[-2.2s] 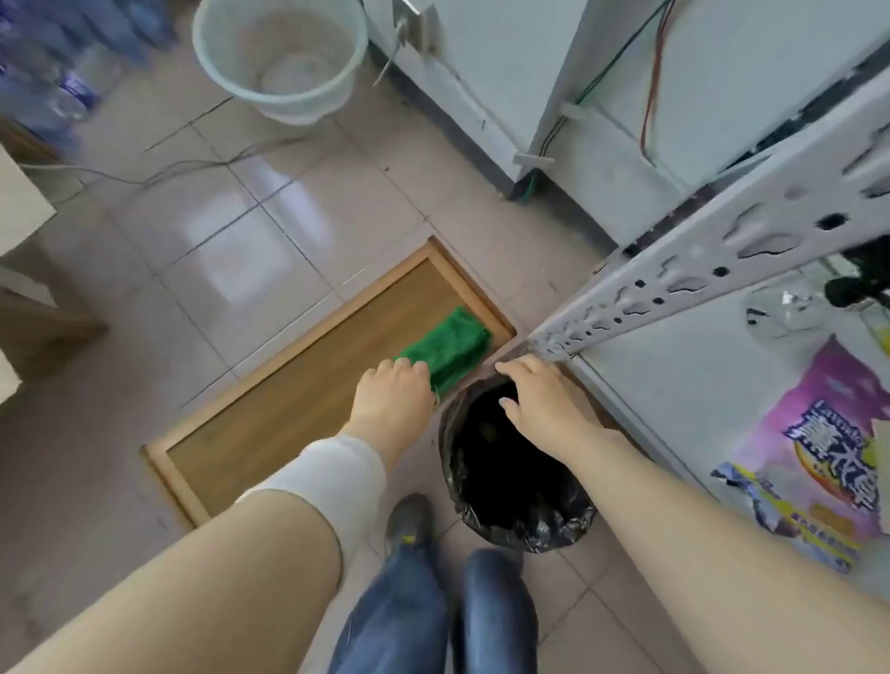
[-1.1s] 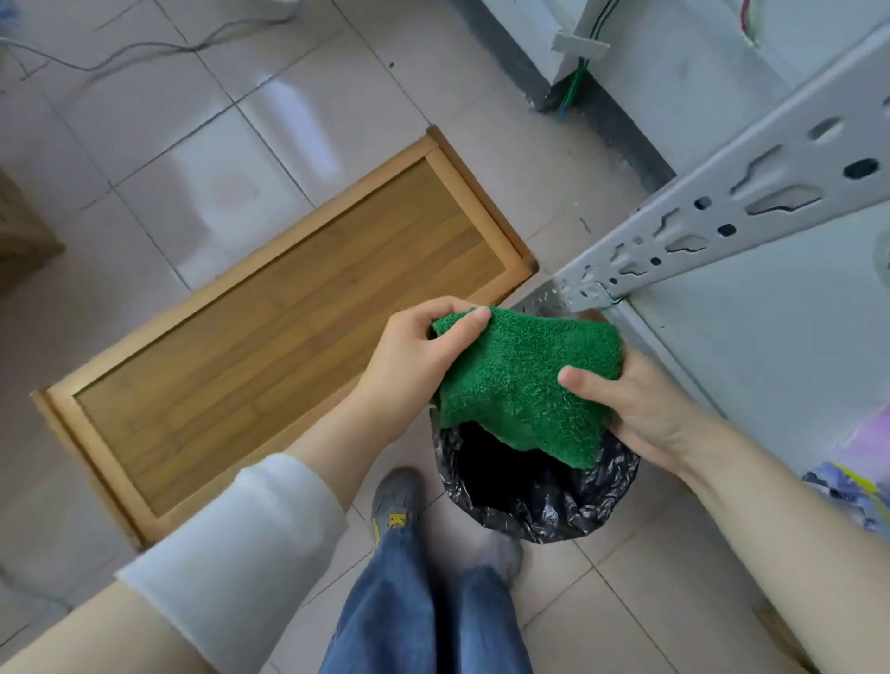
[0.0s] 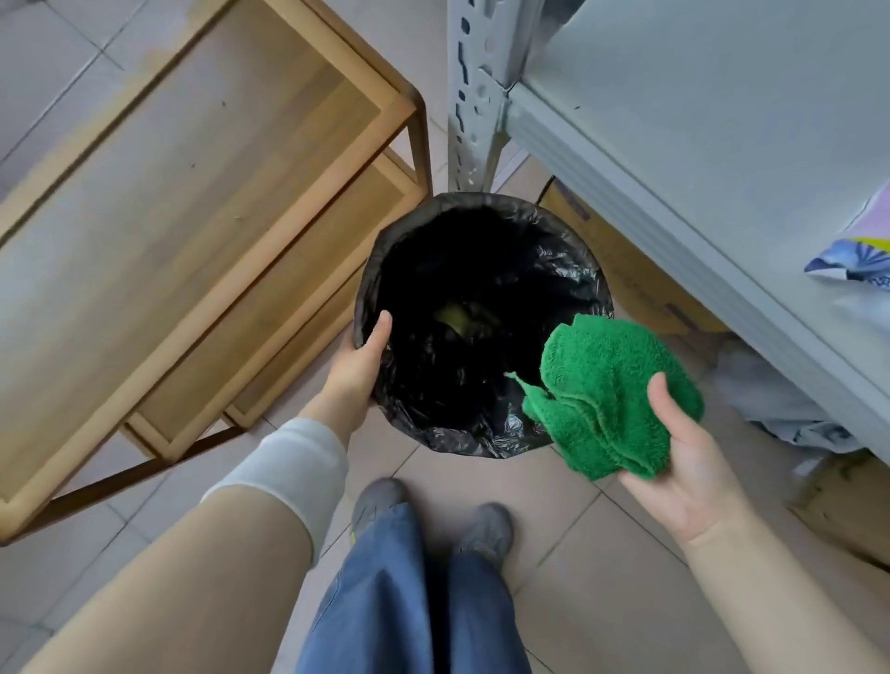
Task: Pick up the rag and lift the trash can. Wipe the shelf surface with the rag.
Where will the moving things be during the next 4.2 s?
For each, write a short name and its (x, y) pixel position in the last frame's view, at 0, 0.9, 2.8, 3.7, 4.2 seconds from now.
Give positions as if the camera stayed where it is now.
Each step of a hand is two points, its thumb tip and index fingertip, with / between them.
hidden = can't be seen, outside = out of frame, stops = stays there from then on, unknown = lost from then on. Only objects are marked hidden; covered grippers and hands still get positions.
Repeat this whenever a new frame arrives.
green rag: (609, 395) outside hidden hidden hidden
trash can with black liner: (481, 322) (441, 594) hidden hidden hidden
left hand: (391, 309)/(380, 323) (165, 459)/(222, 458) unknown
right hand: (662, 374)/(607, 355) outside unknown

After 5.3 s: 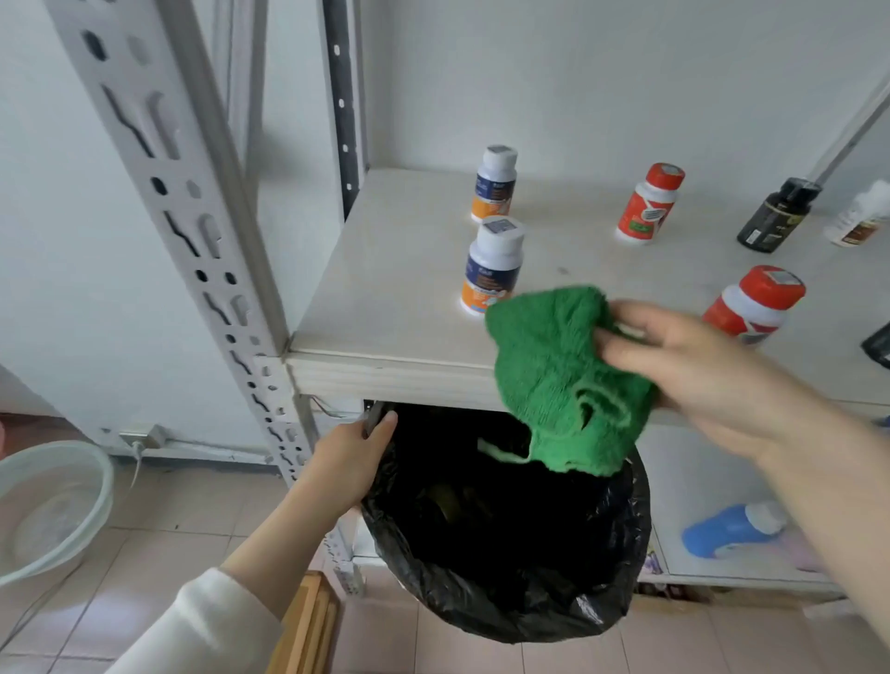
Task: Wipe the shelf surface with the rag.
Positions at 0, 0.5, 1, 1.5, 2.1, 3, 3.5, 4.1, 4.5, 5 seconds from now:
green rag: (567, 375) (593, 254) (575, 292) (575, 372) (718, 515) (697, 265) (729, 300) (778, 347) (882, 500) outside
trash can with black liner: (506, 511) (549, 487) (558, 490) (581, 509) (622, 546) (734, 514) (742, 521) (764, 519) (789, 535) outside
left hand: (393, 409)/(377, 455) (425, 399)/(417, 428) (435, 397)/(428, 429) (459, 411)/(462, 447) (507, 437)/(496, 473) (609, 441)/(603, 486) (620, 427)/(607, 468) (650, 431)/(647, 468) (683, 448)/(660, 492) (822, 489)/(793, 518)
right hand: (575, 341)/(558, 332) (577, 233)/(575, 215) (539, 296)/(529, 263) (599, 380)/(558, 351) (701, 470)/(676, 422) (692, 243)/(690, 231) (709, 289)/(683, 269) (774, 336)/(758, 309) outside/(853, 433) outside

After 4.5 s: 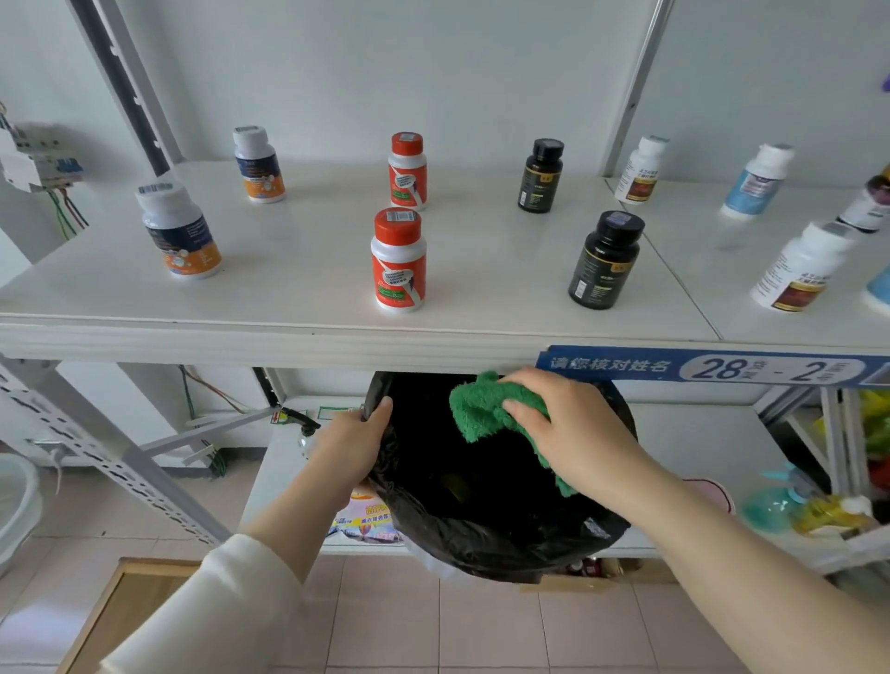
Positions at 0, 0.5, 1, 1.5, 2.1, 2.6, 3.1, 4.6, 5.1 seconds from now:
green rag: (503, 417) (709, 465) (795, 266) (669, 237) (602, 226) (649, 276) (735, 374) outside outside
trash can with black liner: (495, 470) (644, 513) (696, 483) (659, 460) (664, 457) (668, 463) (666, 470) outside outside
left hand: (390, 392)/(384, 438) (524, 424)/(517, 457) (572, 411)/(563, 445) (531, 391)/(543, 420) (535, 384)/(549, 406) (545, 380)/(548, 416) (557, 391)/(551, 424) outside outside
right hand: (504, 386)/(494, 359) (705, 410)/(674, 389) (793, 215)/(784, 223) (667, 216)/(673, 221) (608, 209)/(588, 197) (639, 271)/(616, 245) (731, 354)/(706, 340) outside outside

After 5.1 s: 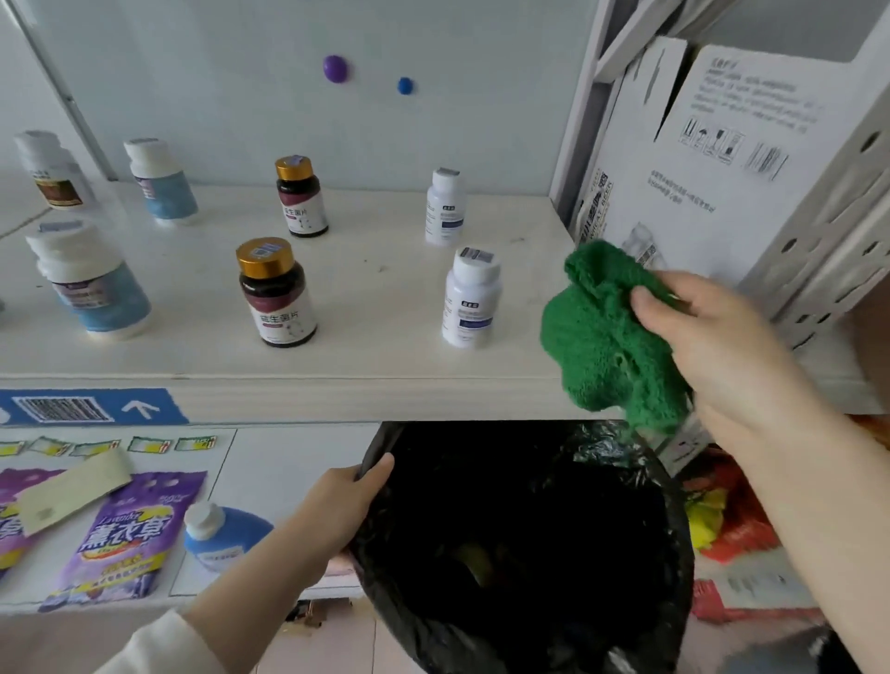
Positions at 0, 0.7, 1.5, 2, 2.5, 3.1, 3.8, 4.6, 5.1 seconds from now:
green rag: (612, 333) (568, 263) (532, 275) (586, 294) (558, 355) (551, 423) (389, 205) (382, 310) (367, 347)
trash can with black liner: (523, 553) (521, 523) (518, 524) (510, 523) (506, 525) (502, 527) (356, 516) (340, 529) (348, 527)
left hand: (394, 451)/(402, 488) (390, 419)/(394, 459) (388, 422)/(398, 457) (395, 416)/(400, 451) (393, 419)/(398, 456) (384, 423)/(389, 464) (233, 411)/(241, 447) (236, 413)/(233, 455) (240, 415)/(251, 453)
right hand: (622, 285)/(607, 278) (593, 237)/(584, 228) (522, 259)/(508, 248) (579, 253)/(568, 236) (555, 325)/(537, 312) (542, 378)/(515, 363) (386, 151)/(389, 144) (372, 284)/(374, 276) (362, 323)/(368, 296)

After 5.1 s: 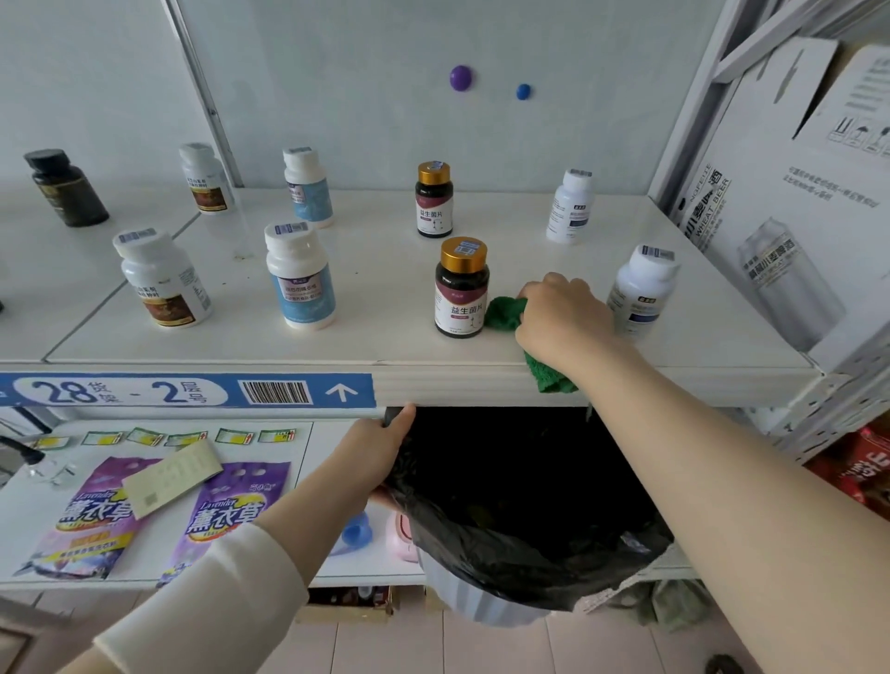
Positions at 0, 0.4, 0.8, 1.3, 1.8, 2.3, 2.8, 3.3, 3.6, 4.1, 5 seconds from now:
green rag: (528, 338) (566, 489) (490, 461) (278, 392) (202, 356) (215, 320) (246, 216) (254, 257) (240, 284) (225, 306) (186, 340)
trash can with black liner: (523, 503) (527, 518) (466, 534) (315, 519) (259, 509) (209, 499) (199, 494) (206, 487) (196, 493) (208, 494) (216, 495)
left hand: (417, 400)/(417, 435) (415, 426)/(416, 465) (331, 453)/(336, 491) (186, 431)/(203, 466) (139, 425)/(158, 464) (94, 419)/(116, 457) (90, 407)/(111, 438) (100, 405)/(125, 437) (101, 400)/(117, 425) (114, 399)/(134, 417) (109, 412)/(128, 443)
right hand: (531, 315)/(524, 290) (537, 434)/(519, 415) (461, 424)/(451, 395) (253, 341)/(246, 319) (184, 293)/(207, 285) (208, 257)/(243, 245) (250, 180)/(263, 167) (231, 243)/(234, 232) (230, 266)/(227, 256) (216, 286)/(218, 274) (185, 330)/(173, 315)

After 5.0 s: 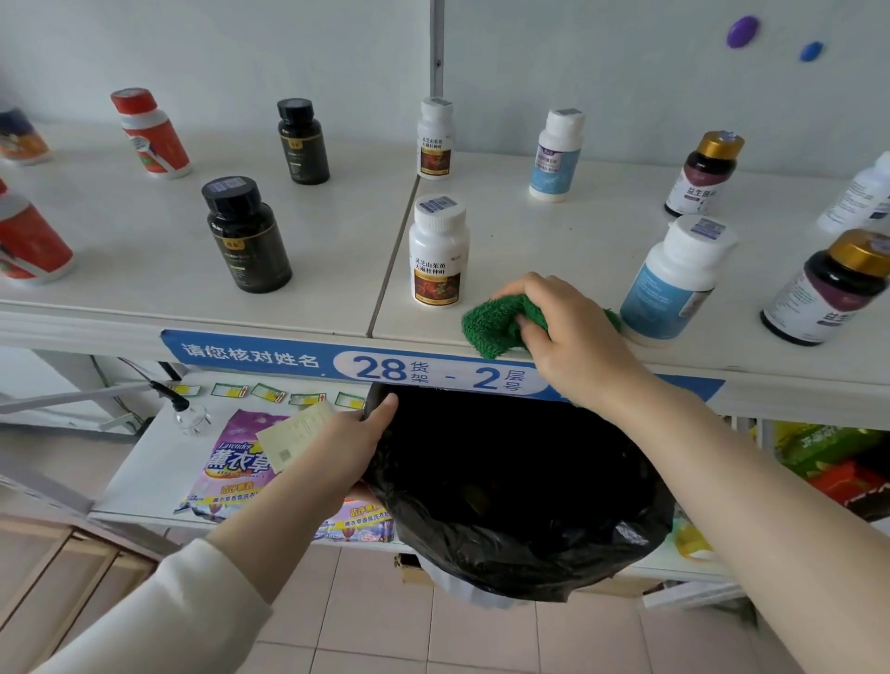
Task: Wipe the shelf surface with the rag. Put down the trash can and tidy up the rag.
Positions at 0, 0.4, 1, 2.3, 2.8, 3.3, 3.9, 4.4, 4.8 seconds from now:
green rag: (509, 325) (535, 446) (670, 375) outside (33, 655) (128, 604) (116, 593) (26, 585) outside
trash can with black liner: (517, 489) (528, 498) (582, 512) outside outside (98, 592) (72, 584) stops
left hand: (399, 391)/(401, 422) (412, 394)/(412, 428) (462, 398)/(456, 433) outside outside (71, 635)/(86, 641) (54, 630)/(20, 664) outside outside
right hand: (514, 315)/(491, 296) (529, 407)/(498, 391) (662, 333)/(638, 306) outside (28, 635)/(30, 627) (126, 587)/(131, 581) (117, 574)/(119, 573) (44, 547)/(54, 559) outside

